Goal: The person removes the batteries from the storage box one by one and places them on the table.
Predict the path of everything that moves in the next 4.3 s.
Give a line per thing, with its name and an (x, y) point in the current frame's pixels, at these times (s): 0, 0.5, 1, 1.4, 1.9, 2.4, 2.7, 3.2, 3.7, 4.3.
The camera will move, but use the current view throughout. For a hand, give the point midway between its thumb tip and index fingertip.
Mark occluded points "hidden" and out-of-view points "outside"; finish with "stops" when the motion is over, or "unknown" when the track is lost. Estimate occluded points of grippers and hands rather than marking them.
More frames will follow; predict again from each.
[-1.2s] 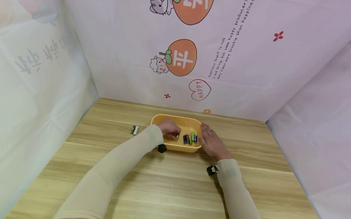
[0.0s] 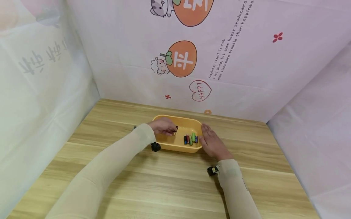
black and gold battery: (175, 130) (171, 128) (165, 126) (160, 124) (151, 124) (142, 124) (138, 124) (133, 124) (131, 127) (131, 128)
left hand: (180, 130) (175, 128) (169, 126) (164, 123) (155, 122) (146, 123) (141, 123) (137, 123) (135, 126) (135, 126)

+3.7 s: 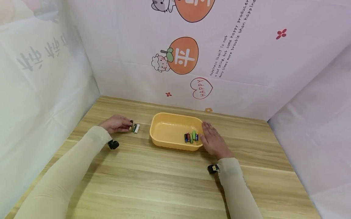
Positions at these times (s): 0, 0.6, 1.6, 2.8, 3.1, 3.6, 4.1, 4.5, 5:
left hand: (135, 124) (135, 124) (135, 126) (133, 121) (138, 117) (148, 113) (156, 111) (164, 112) (173, 116)

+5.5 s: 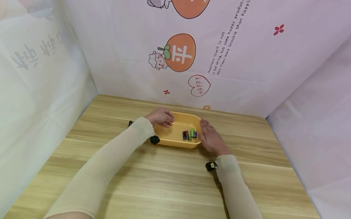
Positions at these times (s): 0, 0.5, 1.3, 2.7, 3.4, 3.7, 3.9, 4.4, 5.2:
black and blue battery: (184, 136) (184, 136) (184, 136) hidden (176, 130) (176, 128) (175, 126) (171, 124) (164, 119)
left hand: (177, 119) (182, 125) (188, 131) (181, 134) (182, 127) (181, 124) (181, 123) (177, 121) (170, 116)

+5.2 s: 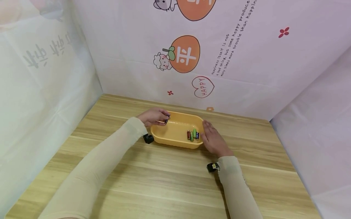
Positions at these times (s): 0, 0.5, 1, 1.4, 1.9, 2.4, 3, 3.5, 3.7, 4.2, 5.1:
black and blue battery: (167, 119) (159, 118) (148, 116) (141, 118) (137, 119) (134, 120) (132, 121) (130, 122) stops
left hand: (173, 116) (165, 114) (154, 113) (147, 113) (142, 115) (140, 115) (136, 117) (134, 118) stops

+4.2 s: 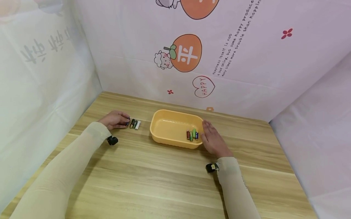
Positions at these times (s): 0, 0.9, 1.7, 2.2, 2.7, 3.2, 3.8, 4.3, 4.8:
left hand: (133, 119) (133, 120) (133, 121) (132, 120) (133, 116) (142, 111) (154, 111) (165, 112) (172, 117)

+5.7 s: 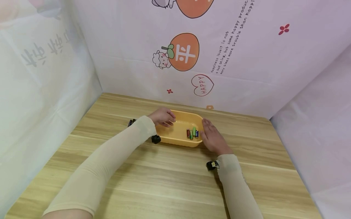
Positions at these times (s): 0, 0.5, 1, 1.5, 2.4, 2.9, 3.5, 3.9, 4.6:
left hand: (179, 119) (183, 121) (188, 125) (190, 127) (193, 130) (190, 130) (188, 131) (186, 132) (190, 131)

